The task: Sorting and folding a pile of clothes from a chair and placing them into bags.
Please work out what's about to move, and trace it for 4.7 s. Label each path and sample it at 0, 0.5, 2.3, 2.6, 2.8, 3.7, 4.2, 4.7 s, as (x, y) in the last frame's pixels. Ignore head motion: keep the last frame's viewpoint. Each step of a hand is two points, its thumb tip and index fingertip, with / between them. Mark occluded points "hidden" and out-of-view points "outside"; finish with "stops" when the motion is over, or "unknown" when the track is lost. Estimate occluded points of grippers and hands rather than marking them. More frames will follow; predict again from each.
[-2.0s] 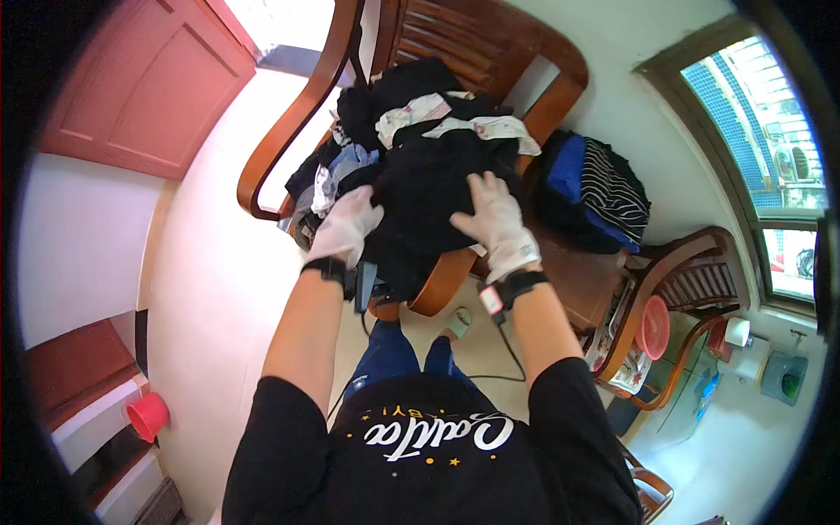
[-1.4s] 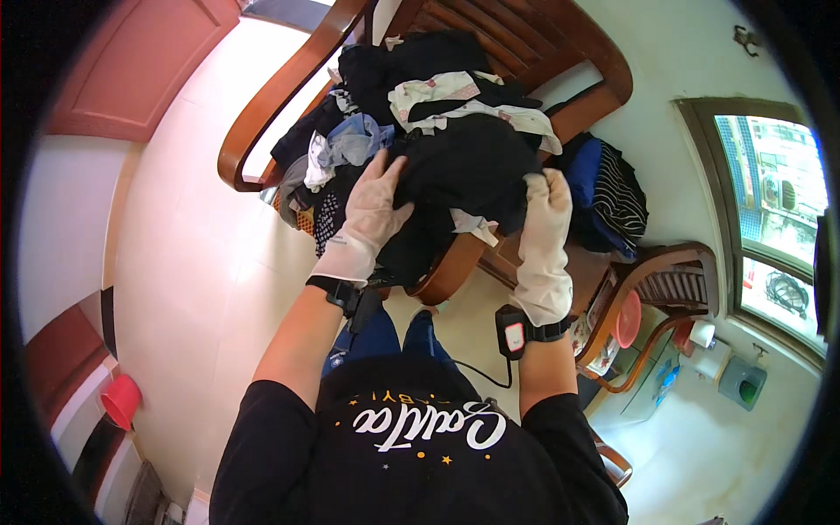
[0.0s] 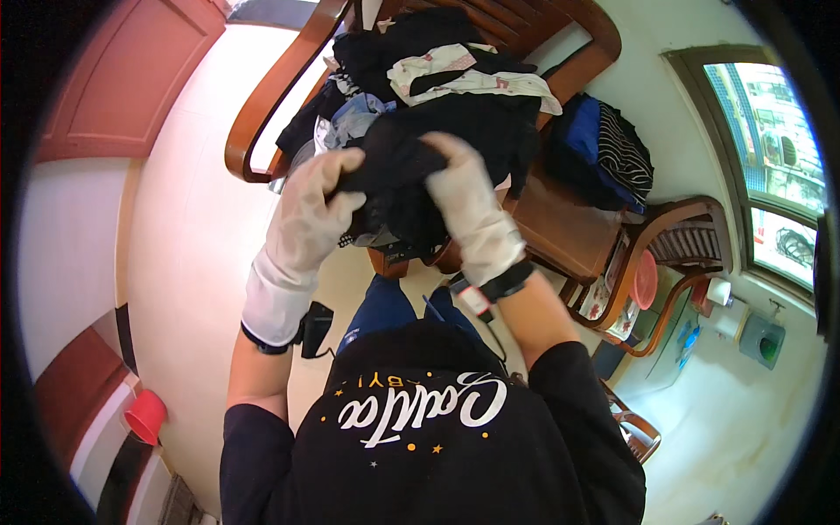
black leaf-patterned trousers: (427, 157) (580, 100) (398, 130) (393, 147) (388, 163) (379, 148) (379, 162) (389, 157)
left hand: (347, 190)/(352, 159) (384, 186)/(365, 138) (298, 123)/(295, 123) (301, 127)/(292, 129) (303, 129)/(293, 129) (339, 175)/(341, 159) (348, 209)/(333, 175) (282, 244)/(270, 219)

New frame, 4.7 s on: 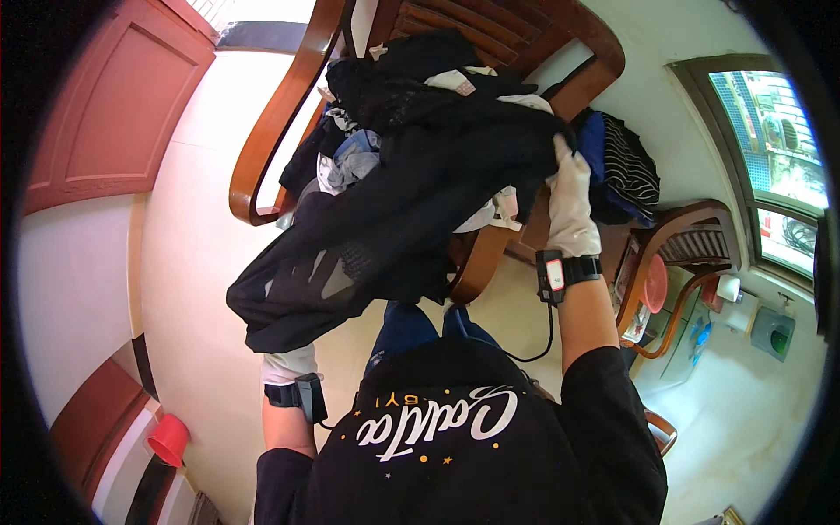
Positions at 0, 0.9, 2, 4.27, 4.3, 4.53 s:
black leaf-patterned trousers: (400, 203) (394, 209) (436, 204) (437, 197) (436, 199) (418, 194)
left hand: (301, 296)/(286, 268) (373, 279)/(364, 247) (385, 211)/(393, 187) (355, 180)/(364, 183) stops
right hand: (549, 144)/(547, 145) (360, 285)/(360, 250) (528, 170)/(496, 151) (445, 244)/(448, 238) (446, 245)/(450, 241) (427, 211)/(430, 183)

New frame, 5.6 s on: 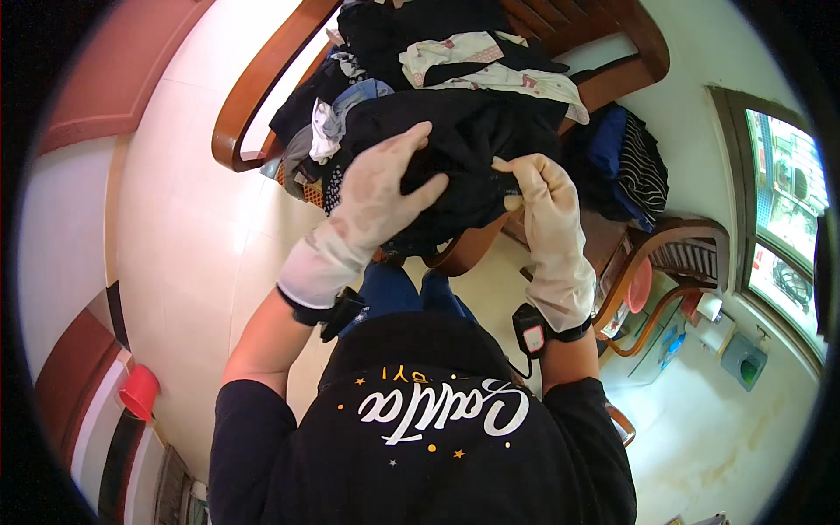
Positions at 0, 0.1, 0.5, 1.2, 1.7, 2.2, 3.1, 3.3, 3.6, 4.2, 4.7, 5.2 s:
black leaf-patterned trousers: (453, 151) (451, 150) (442, 162) (449, 160) (436, 207) (475, 296) outside outside outside outside outside (307, 524)
left hand: (430, 175)/(424, 121) (422, 179)/(420, 130) (365, 156)/(369, 120) (360, 229)/(394, 197) (330, 257)/(347, 229) (328, 344)/(339, 331) outside outside outside outside outside outside
right hand: (524, 160)/(503, 172) (523, 166)/(503, 179) (546, 188)/(529, 194) (415, 200)/(419, 183) (532, 178)/(527, 160) (595, 207)/(578, 179) outside unknown

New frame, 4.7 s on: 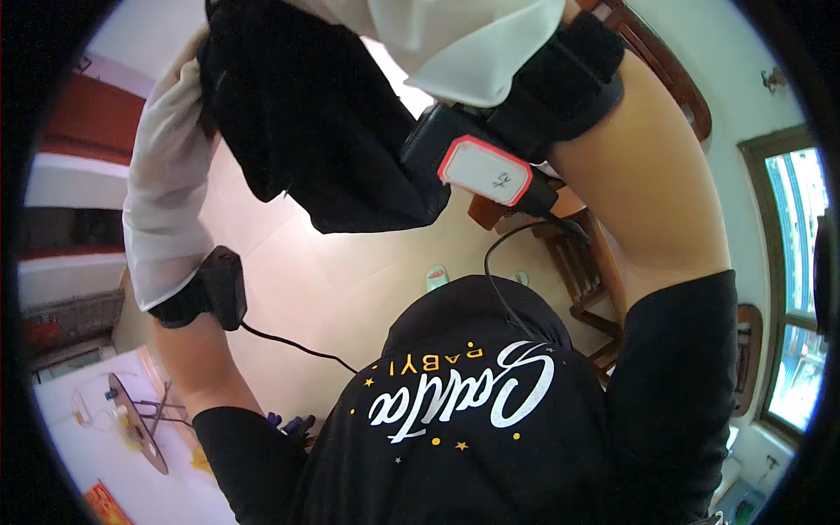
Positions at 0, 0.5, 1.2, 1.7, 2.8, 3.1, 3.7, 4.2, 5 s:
black leaf-patterned trousers: (315, 125) (338, 120) (286, 249) (454, 155) (344, 210) (364, 213) (411, 232) (354, 248) (285, 271)
left hand: (186, 68)/(223, 32) (224, 81)/(238, 31) unknown
right hand: (336, 44)/(283, 34) (493, 103)/(470, 58) (458, 198)/(457, 181) (539, 91)/(532, 73) (440, 200)/(430, 170) (434, 172)/(421, 162) (418, 196)/(392, 183) (471, 235)/(461, 226) (442, 259)/(435, 238)

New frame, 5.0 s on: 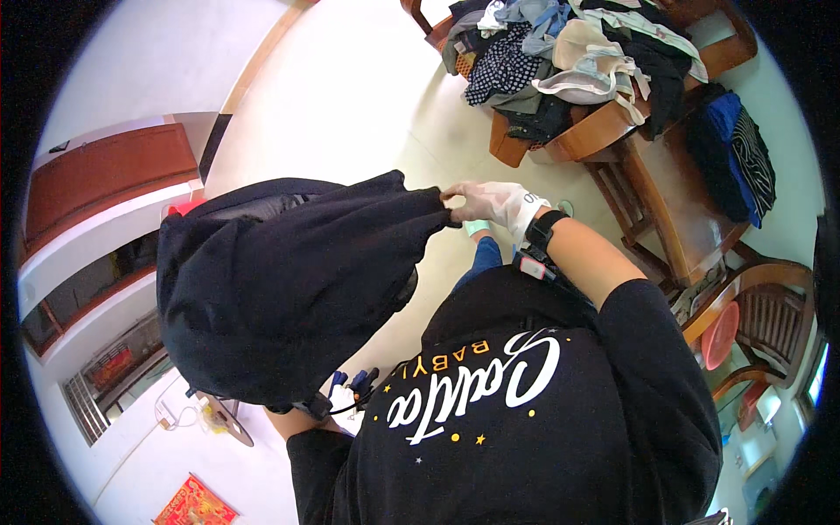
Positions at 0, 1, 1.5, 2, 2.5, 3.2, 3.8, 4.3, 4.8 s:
black leaf-patterned trousers: (289, 282) (333, 226) (370, 205) (376, 225) (391, 235) (414, 246) (403, 233) (375, 222) (340, 217)
left hand: (272, 316)/(231, 288) (400, 204)/(367, 153) (411, 203)/(378, 146) (420, 225)/(392, 162) (429, 250)/(411, 187) (431, 262)/(422, 204) (419, 264)/(412, 216) (405, 239)/(392, 200) (376, 194)/(367, 163)
right hand: (456, 219)/(449, 194) (244, 159)/(242, 168) (334, 182)/(309, 115) (401, 164)/(414, 152) (363, 115)/(373, 105) (440, 157)/(448, 157) (458, 68)/(452, 79) (417, 151)/(436, 169) (370, 315)/(392, 300)

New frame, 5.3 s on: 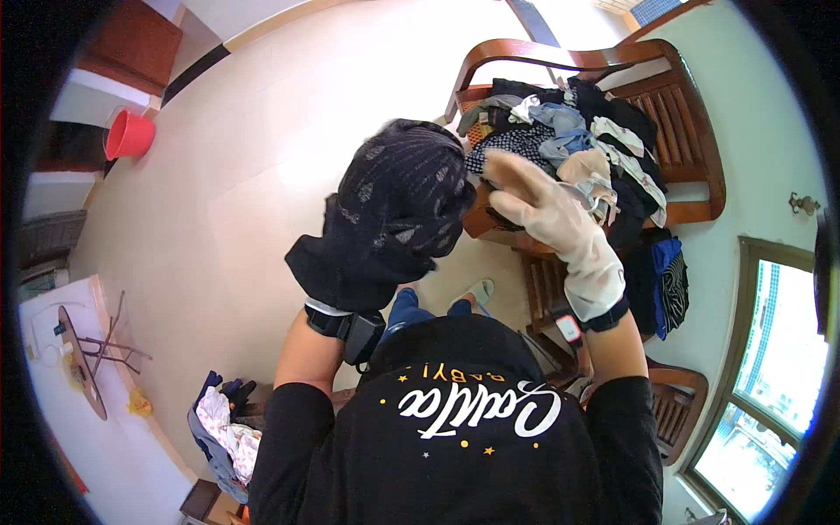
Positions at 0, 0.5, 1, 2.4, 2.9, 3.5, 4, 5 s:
black leaf-patterned trousers: (387, 210) (438, 225) (455, 223) (436, 204) (446, 223) (444, 214) (559, 203) (555, 201)
left hand: (429, 222)/(422, 164) (455, 273)/(460, 207) (443, 280)/(448, 225) (430, 215)/(428, 171) (324, 171)/(382, 163) (439, 223)/(449, 177) (442, 294)/(451, 292) (439, 189)/(473, 173)
right hand: (498, 199)/(492, 161) (497, 180)/(486, 178) (517, 167)/(509, 166) (464, 198)/(461, 166) (565, 177)/(556, 166) (517, 180)/(500, 164) (607, 175)/(596, 140) (623, 192)/(626, 150)

